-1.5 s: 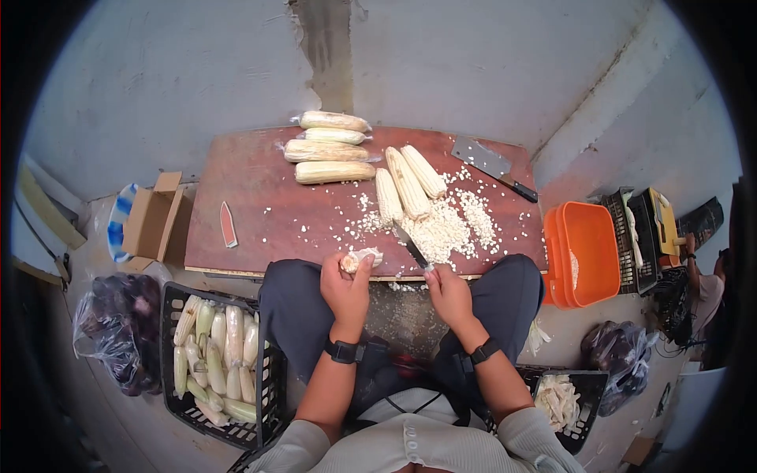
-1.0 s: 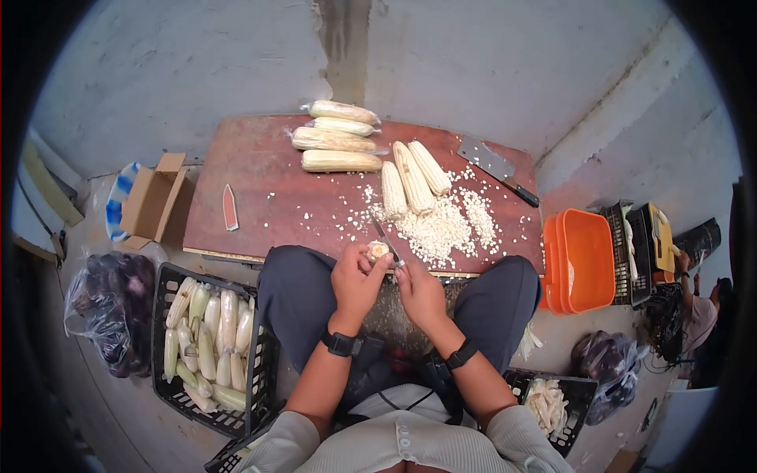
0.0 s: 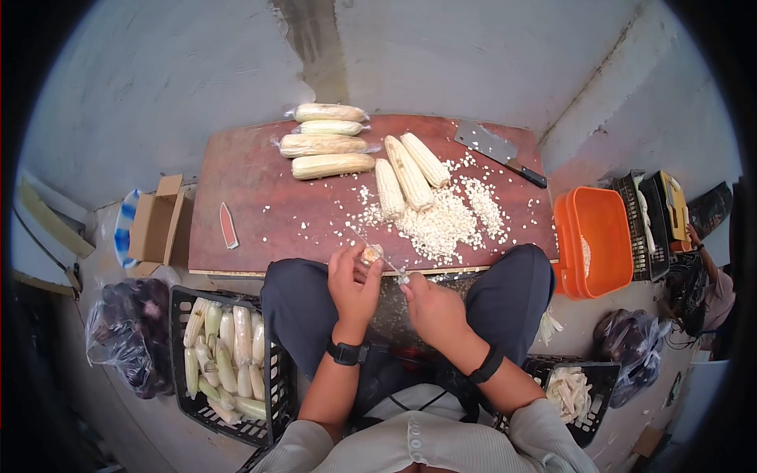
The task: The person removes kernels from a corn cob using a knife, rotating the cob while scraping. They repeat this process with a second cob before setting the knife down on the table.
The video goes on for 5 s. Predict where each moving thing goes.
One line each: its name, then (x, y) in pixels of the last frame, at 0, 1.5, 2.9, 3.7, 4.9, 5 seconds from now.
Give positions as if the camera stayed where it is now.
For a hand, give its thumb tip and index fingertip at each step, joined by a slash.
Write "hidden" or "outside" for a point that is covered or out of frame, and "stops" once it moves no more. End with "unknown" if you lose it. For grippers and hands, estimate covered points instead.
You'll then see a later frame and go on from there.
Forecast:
small knife: (388, 264) (388, 247) (394, 269) (378, 255) (377, 241) (381, 236)
left hand: (378, 260)/(364, 245) (389, 260)/(379, 248) (372, 261)/(359, 244) (382, 267)/(372, 254) stops
right hand: (405, 288)/(415, 288) (398, 266)/(411, 270) (412, 296)/(426, 298) (401, 279)/(406, 275) (393, 264)/(402, 263) (396, 260)/(402, 260)

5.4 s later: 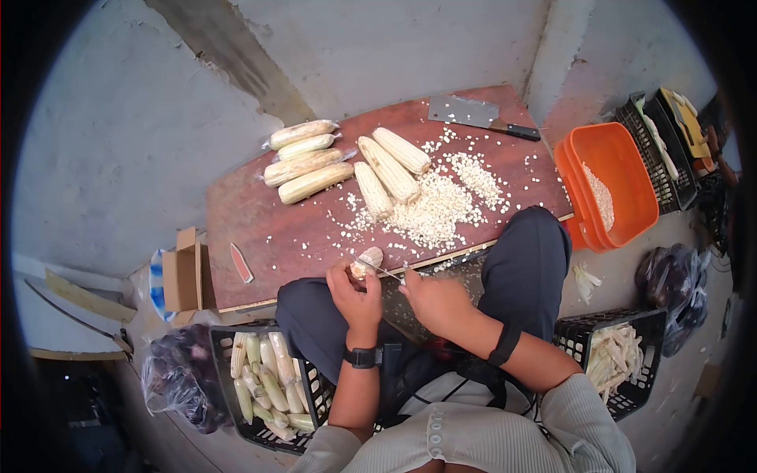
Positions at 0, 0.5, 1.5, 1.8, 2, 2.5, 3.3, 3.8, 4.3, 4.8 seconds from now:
small knife: (387, 273) (382, 268) (377, 232) (386, 273) (382, 275) (356, 256) (382, 269) (362, 249) (370, 246) (385, 272)
left hand: (370, 271)/(352, 262) (369, 260)/(352, 256) (369, 266)/(355, 262) (365, 265)/(348, 261) (366, 264)/(349, 261) (369, 259)/(355, 263) (363, 260)/(348, 258) (375, 256)/(361, 254) (377, 259)/(364, 257) (366, 262)/(350, 262)
right hand: (402, 292)/(416, 286) (404, 286)/(414, 282) (390, 262)/(400, 260) (404, 293)/(417, 290) (404, 294)/(412, 292) (380, 268)/(387, 265) (402, 287)/(411, 281) (391, 269)/(396, 266) (389, 269)/(395, 271) (404, 290)/(414, 284)

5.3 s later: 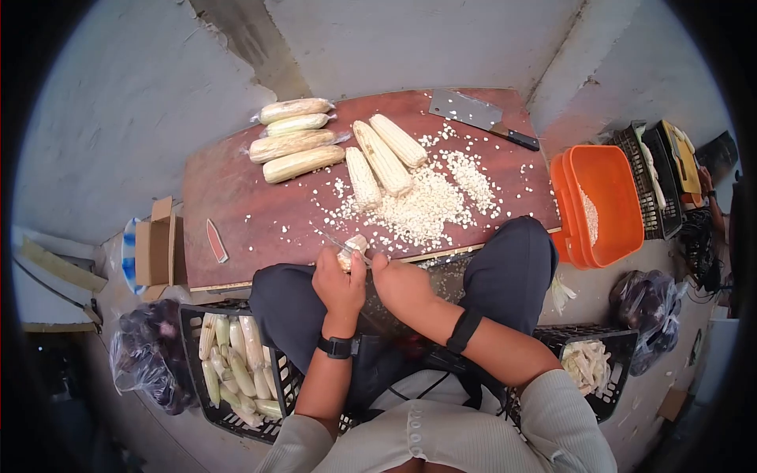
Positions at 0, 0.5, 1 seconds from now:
small knife: (354, 252) (365, 235) (376, 270)
right hand: (381, 271)/(386, 271) (372, 264)/(377, 270) (398, 287)/(406, 284)

